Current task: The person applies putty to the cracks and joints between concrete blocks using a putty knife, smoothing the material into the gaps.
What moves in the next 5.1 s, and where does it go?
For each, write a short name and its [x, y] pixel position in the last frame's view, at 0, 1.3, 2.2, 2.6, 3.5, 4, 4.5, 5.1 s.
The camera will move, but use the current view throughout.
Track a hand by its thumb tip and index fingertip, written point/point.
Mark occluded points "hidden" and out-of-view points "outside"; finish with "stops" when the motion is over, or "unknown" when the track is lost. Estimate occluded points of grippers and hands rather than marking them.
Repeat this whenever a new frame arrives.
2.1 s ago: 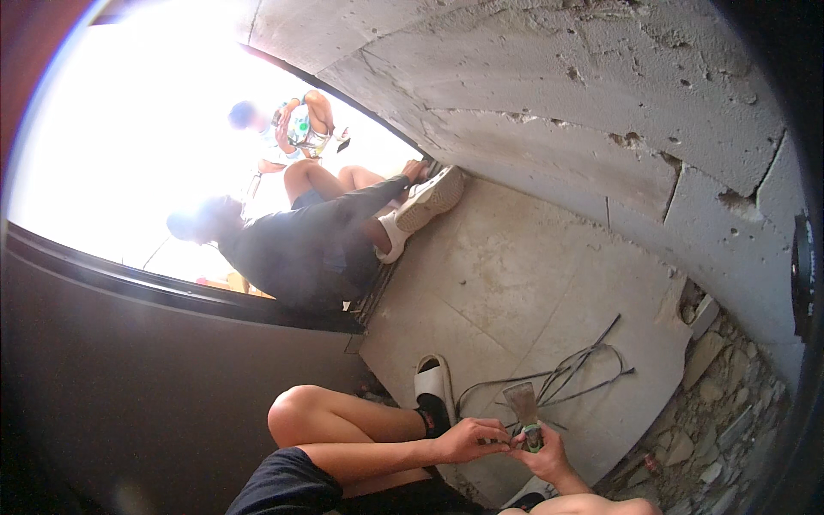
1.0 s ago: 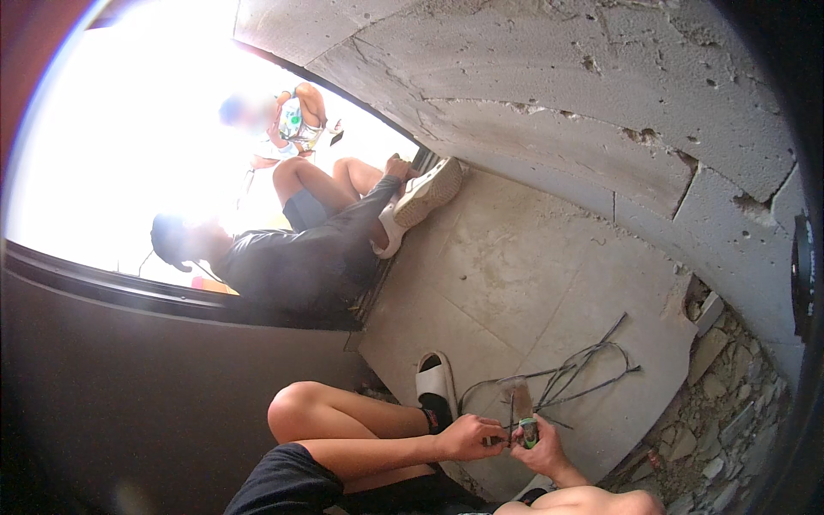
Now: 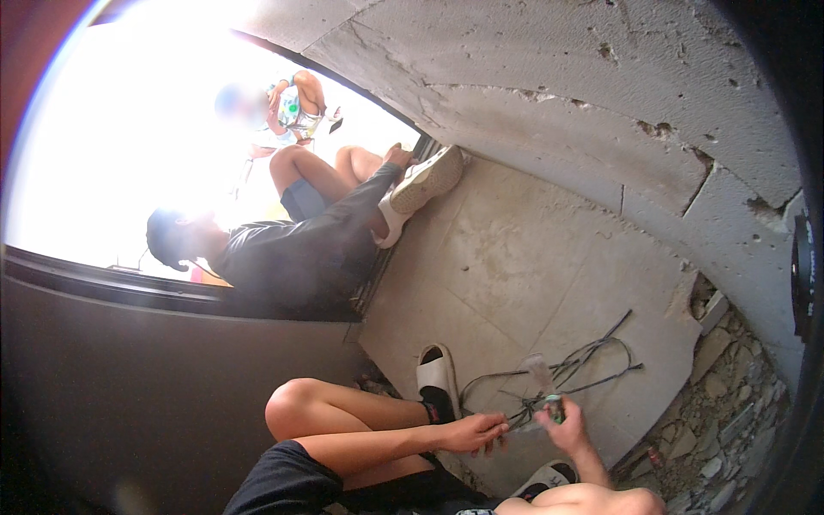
putty knife with green and black handle: [547, 390] [741, 303] [735, 331] [681, 382] [678, 357] [684, 289] [675, 301] [672, 299]
bundle of black plastic straps: [560, 379] [550, 386] [559, 373] [568, 332] [520, 331] [497, 335] [512, 344] [522, 357]
left hand: [506, 429]/[505, 434] [484, 445]/[482, 435] [475, 432]/[479, 411] [485, 354]/[484, 336] [419, 409]/[436, 399] [448, 417]/[464, 381] [439, 424]/[462, 387] [428, 400]/[464, 377]
right hand: [538, 415]/[549, 409] [743, 327]/[753, 315] [733, 346]/[745, 333] [677, 405]/[691, 396] [684, 375]/[696, 360] [691, 312]/[703, 298] [664, 319]/[675, 328] [662, 314]/[666, 323]

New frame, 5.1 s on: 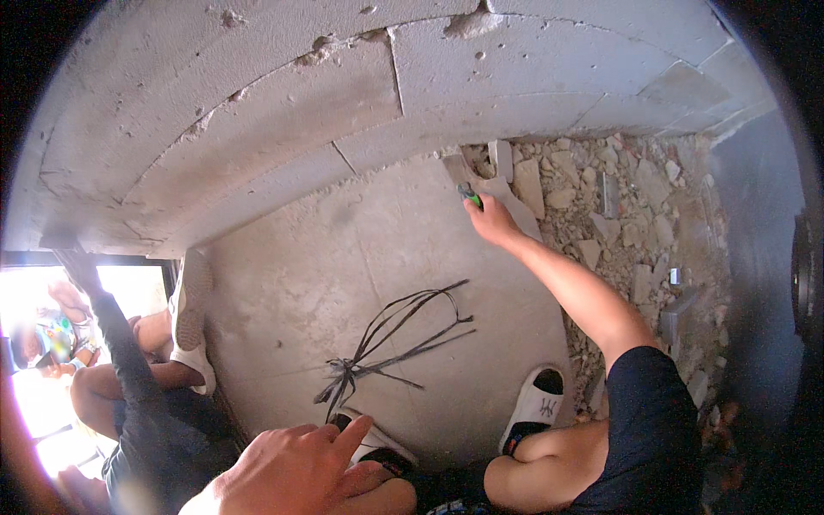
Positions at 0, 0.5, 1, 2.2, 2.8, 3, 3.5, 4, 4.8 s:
putty knife with green and black handle: [463, 187] [464, 184] [465, 184] [488, 156] [515, 144] [521, 126] [515, 96] [528, 80] [520, 75]
bundle of black plastic straps: [386, 348] [390, 353] [382, 361] [374, 398] [407, 372] [410, 371] [411, 360] [418, 357] [393, 368]
left hand: [363, 470]/[365, 420] [381, 470]/[369, 420] [379, 471]/[363, 422] [384, 469]/[366, 426] [413, 437]/[390, 403] [421, 428]/[398, 394] [410, 439]/[413, 392] [406, 444]/[407, 397] [387, 436]/[383, 393]
right hand: [466, 203]/[477, 207] [463, 201]/[476, 197] [467, 202]/[482, 192] [506, 187]/[509, 188] [539, 180]/[539, 160] [546, 167]/[544, 150] [546, 139]/[545, 148] [553, 119]/[559, 140] [553, 111]/[545, 113]

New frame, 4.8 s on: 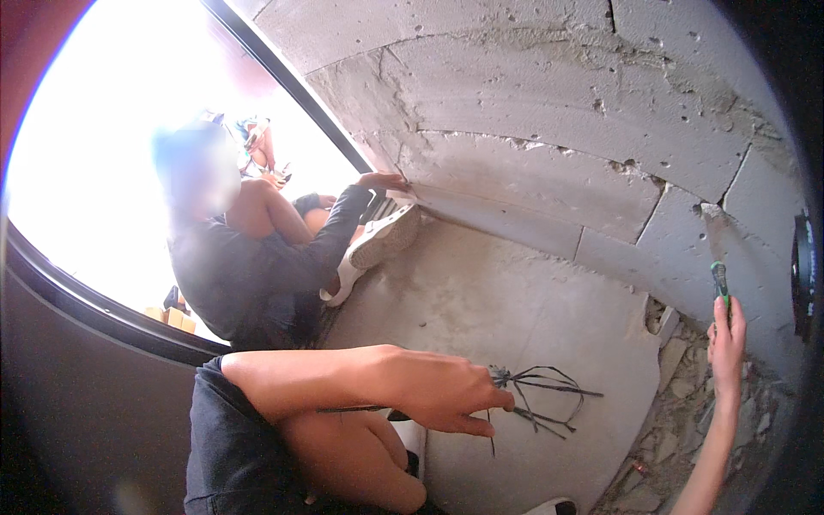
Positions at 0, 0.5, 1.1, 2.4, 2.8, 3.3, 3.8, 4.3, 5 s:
putty knife with green and black handle: [717, 263] [720, 260] [714, 255] [742, 227] [746, 221] [699, 310] [654, 319] [615, 352] [607, 343]
bundle of black plastic straps: [534, 390] [551, 393] [546, 393] [549, 394] [559, 392] [552, 376] [562, 370] [567, 381] [581, 419]
left hand: [489, 430]/[506, 404] [485, 433]/[491, 406] [478, 434]/[485, 405] [482, 434]/[486, 408] [494, 431]/[500, 404] [494, 418]/[499, 392] [514, 404]/[514, 385] [520, 417]/[509, 391] [517, 439]/[509, 432]
right hand: [722, 301]/[717, 301] [720, 294]/[715, 313] [713, 288]/[709, 308] [779, 227]/[758, 225] [778, 220]/[757, 225] [717, 343]/[700, 341] [671, 355]/[664, 341] [623, 372]/[617, 370] [602, 361]/[601, 360]

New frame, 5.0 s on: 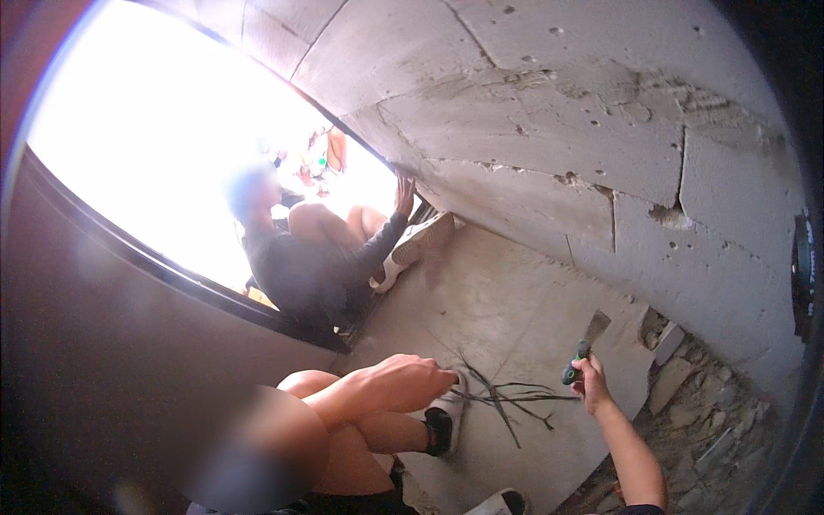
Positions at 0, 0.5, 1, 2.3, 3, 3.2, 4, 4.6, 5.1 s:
putty knife with green and black handle: [585, 346] [587, 379] [612, 394] [599, 396] [613, 483] [620, 511] hidden hidden hidden
bundle of black plastic straps: [502, 397] [546, 399] [570, 396] [575, 425] [565, 426] [570, 429] [565, 394] [566, 401] [582, 401]
left hand: [439, 391]/[439, 386] [513, 404]/[502, 399] [538, 399]/[539, 393] [552, 419]/[567, 409] [584, 392]/[587, 390] [584, 394]/[588, 393] [574, 347]/[575, 349] [585, 358]/[588, 358] [590, 375]/[593, 376]
right hand: [576, 363]/[578, 361] [572, 400]/[577, 392] [592, 412]/[602, 401] [567, 404]/[587, 415] [579, 492]/[593, 506] outside unknown

